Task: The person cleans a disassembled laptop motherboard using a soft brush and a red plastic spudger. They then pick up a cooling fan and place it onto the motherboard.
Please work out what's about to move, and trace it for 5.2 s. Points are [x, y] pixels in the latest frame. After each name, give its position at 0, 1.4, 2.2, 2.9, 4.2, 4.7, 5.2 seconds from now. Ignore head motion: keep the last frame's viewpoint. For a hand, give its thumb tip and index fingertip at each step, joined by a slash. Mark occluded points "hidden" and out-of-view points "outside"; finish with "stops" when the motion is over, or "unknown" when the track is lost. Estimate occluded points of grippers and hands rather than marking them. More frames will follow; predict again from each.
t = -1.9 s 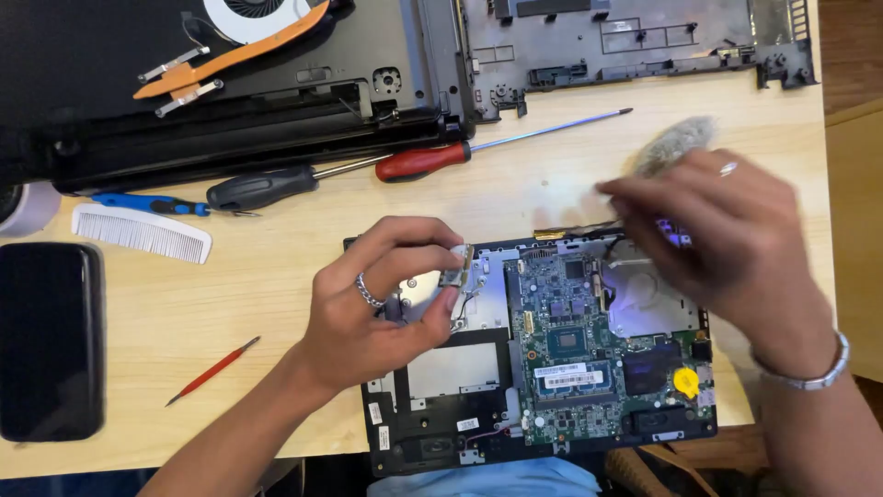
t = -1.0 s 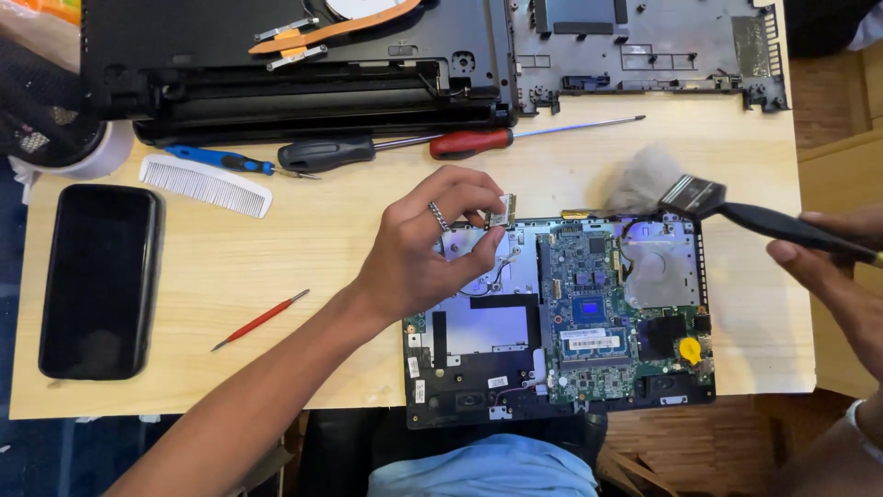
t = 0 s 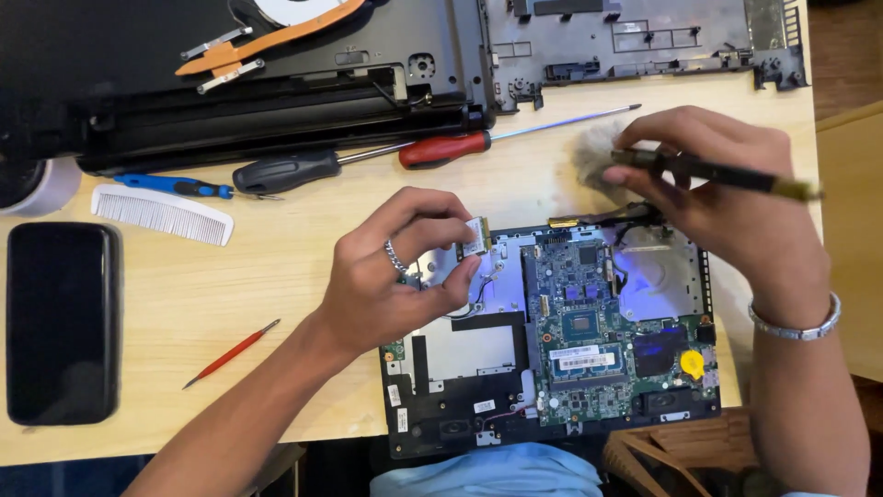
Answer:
soft brush with gray bristles and black handle: [683, 166] [649, 259] [622, 324] [616, 316] [578, 309] [590, 344] [609, 339]
small wireless card with white label: [475, 237] [490, 241] [492, 247] [478, 234] stops
left hand: [477, 254]/[469, 240] [492, 259]/[484, 247] [490, 269]/[488, 254] [478, 256]/[470, 237] [472, 251]/[459, 244] [478, 256]/[466, 244] [472, 244]/[463, 238]
right hand: [603, 190]/[627, 149] [579, 234]/[563, 205] [538, 323]/[547, 303] [549, 288]/[539, 273] [543, 274]/[522, 241] [530, 302]/[514, 283] [528, 302]/[529, 293]

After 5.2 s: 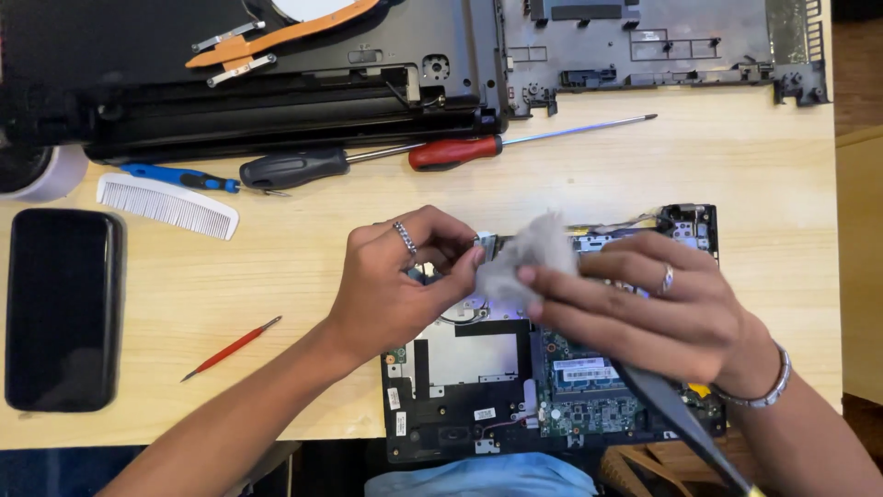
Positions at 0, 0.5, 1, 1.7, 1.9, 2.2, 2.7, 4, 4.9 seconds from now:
soft brush with gray bristles and black handle: [621, 362] [617, 299] [604, 323] [623, 317] [614, 308] [604, 312] [622, 331] [626, 338] [611, 354]
small wireless card with white label: [486, 250] [491, 259] [487, 250] [487, 253] [490, 258] [485, 253] [483, 250] [497, 273] [490, 263]
left hand: [480, 252]/[471, 246] [485, 266]/[476, 259] [481, 260]/[470, 255] [479, 259]/[473, 252] [484, 266]/[476, 256] [480, 261]/[473, 250] [477, 253]/[470, 243] [492, 277]/[483, 268] [490, 264]/[474, 261]
right hand: [535, 315]/[537, 306] [571, 258]/[560, 228] [554, 294]/[528, 265] [563, 271]/[549, 240] [568, 263]/[549, 238] [568, 275]/[532, 241] [561, 278]/[535, 252] [560, 299]/[538, 262] [549, 286]/[524, 273]

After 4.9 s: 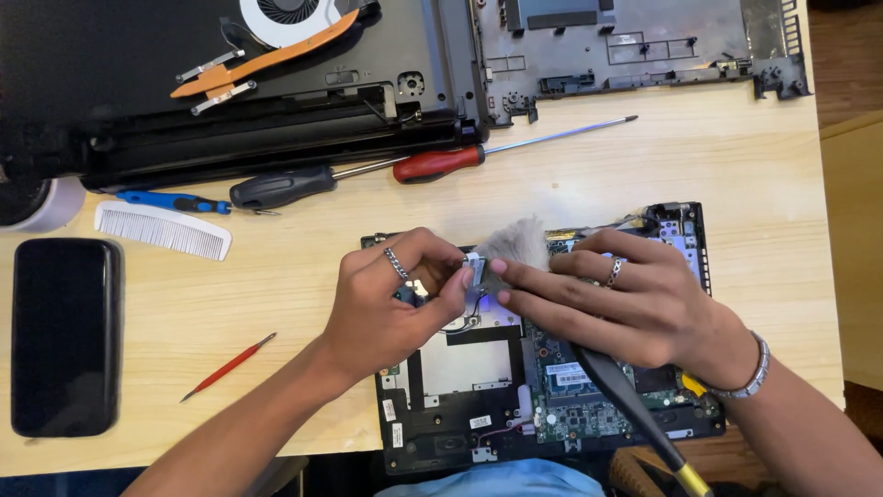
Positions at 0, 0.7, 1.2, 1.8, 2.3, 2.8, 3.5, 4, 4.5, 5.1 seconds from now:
soft brush with gray bristles and black handle: [590, 359] [590, 347] [592, 369] [591, 374] [589, 340] [596, 322] [589, 322] [591, 343] [600, 350] [620, 344]
small wireless card with white label: [473, 272] [467, 258] [469, 258] [467, 263] [463, 260] [468, 267] [463, 264] [478, 283] [511, 302] [507, 297]
left hand: [473, 274]/[457, 271] [462, 264]/[456, 264] [468, 268]/[458, 266] [463, 268]/[451, 267] [461, 269]/[446, 263] [463, 273]/[454, 267] [460, 271]/[451, 263] [464, 297]/[459, 286] [489, 313]/[498, 294] [507, 319]/[503, 271]
right hand: [528, 293]/[502, 282] [538, 319]/[505, 286] [519, 334]/[508, 313] [524, 341]/[514, 322] [533, 320]/[503, 281] [531, 276]/[518, 248] [526, 296]/[513, 267] [534, 309]/[514, 285] [513, 318]/[523, 297] [517, 322]/[521, 293]

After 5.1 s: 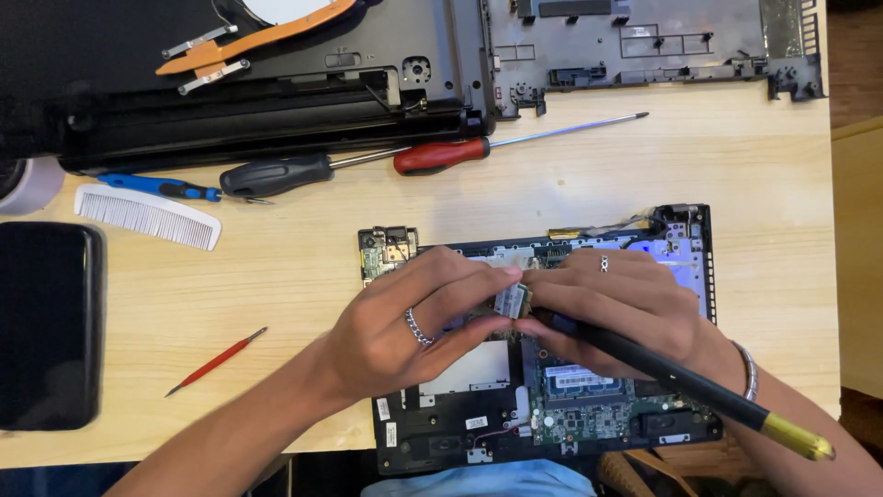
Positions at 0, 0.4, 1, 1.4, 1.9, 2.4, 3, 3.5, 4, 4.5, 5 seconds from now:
soft brush with gray bristles and black handle: [628, 352] [634, 345] [628, 361] [631, 359] [620, 361] [655, 338] [664, 337] [645, 370] [623, 389] [595, 359] [622, 389]
small wireless card with white label: [512, 300] [507, 304] [508, 311] [509, 300] [507, 304] [488, 286] [481, 279] [514, 332] [511, 342] [466, 267] [468, 267]
left hand: [511, 323]/[510, 273] [507, 330]/[502, 274] [508, 330]/[509, 283] [505, 328]/[509, 271] [502, 313]/[510, 274] [493, 309]/[490, 257] [489, 296]/[487, 255] [502, 335]/[519, 309] [506, 347]/[499, 328] [465, 272]/[460, 269] [468, 271]/[460, 269]
right hand: [520, 325]/[526, 295] [521, 323]/[527, 295] [524, 336]/[526, 308] [523, 318]/[528, 296] [519, 320]/[524, 294] [556, 297]/[565, 279] [589, 279]/[596, 254] [522, 339]/[525, 314] [528, 343]/[527, 328] [530, 312]/[522, 285] [535, 348]/[552, 342]

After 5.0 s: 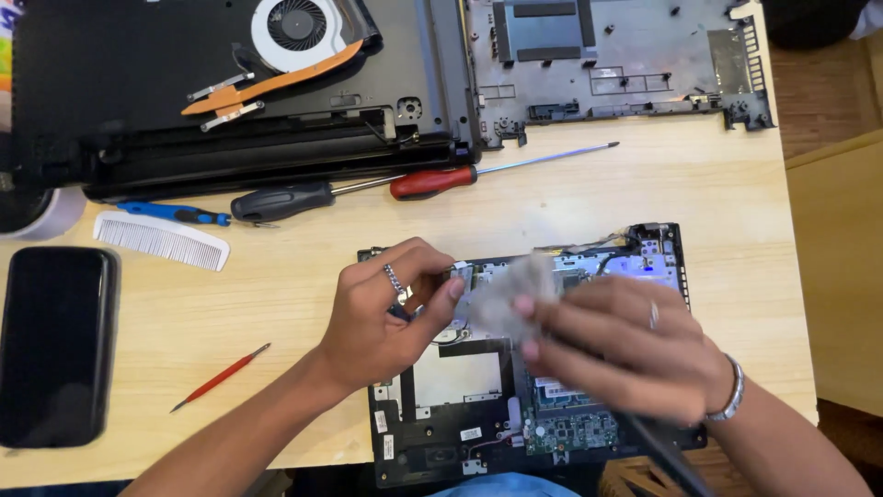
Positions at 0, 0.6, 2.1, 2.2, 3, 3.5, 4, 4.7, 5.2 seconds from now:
soft brush with gray bristles and black handle: [600, 387] [605, 364] [640, 334] [646, 332] [626, 385] [577, 363] [613, 384] [633, 379] [602, 367]
small wireless card with white label: [459, 280] [464, 280] [474, 284] [484, 300] [475, 318] [477, 344] [471, 343] [483, 327] [492, 349]
left hand: [459, 283]/[452, 282] [462, 287]/[454, 286] [469, 298]/[471, 285] [472, 302]/[474, 299] [449, 295]/[455, 319] [458, 324]/[450, 342] [453, 333]/[446, 346] [470, 310]/[455, 335] [479, 332]/[466, 345]
right hand: [522, 354]/[536, 346] [528, 311]/[536, 297] [553, 285]/[557, 260] [547, 305]/[548, 276] [560, 376]/[566, 352] [513, 328]/[496, 302] [536, 347]/[543, 325] [556, 362]/[558, 330] [510, 347]/[503, 307]

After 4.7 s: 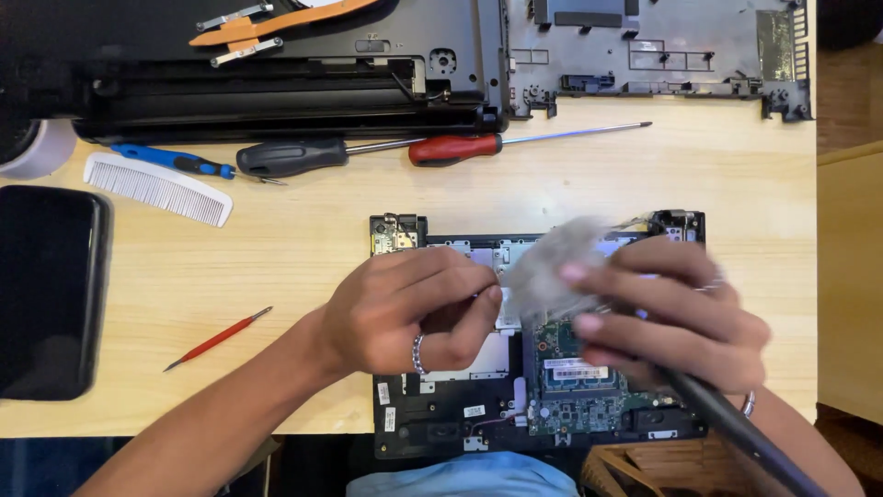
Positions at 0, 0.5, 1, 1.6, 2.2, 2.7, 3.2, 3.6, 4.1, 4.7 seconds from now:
soft brush with gray bristles and black handle: [660, 370] [629, 356] [611, 385] [610, 370] [623, 349] [621, 352] [616, 361] [621, 373] [603, 344] [629, 366]
small wireless card with white label: [506, 306] [515, 330] [525, 350] [514, 331] [487, 281] [477, 264] [483, 261] [492, 263] [482, 269] [493, 266]
left hand: [493, 288]/[476, 312] [502, 311]/[488, 324] [505, 342]/[500, 358] [525, 358]/[495, 343] [477, 296]/[464, 286] [467, 286]/[474, 257] [485, 289]/[475, 271] [478, 297]/[474, 277] [475, 293]/[475, 258] [478, 283]/[491, 265]
right hand: [578, 347]/[582, 315] [531, 329]/[528, 287] [546, 340]/[548, 334] [537, 318]/[549, 308] [549, 301]/[543, 285] [542, 273]/[551, 275] [542, 306]/[549, 315] [556, 309]/[545, 314] [544, 273]/[530, 278] [555, 326]/[564, 320]

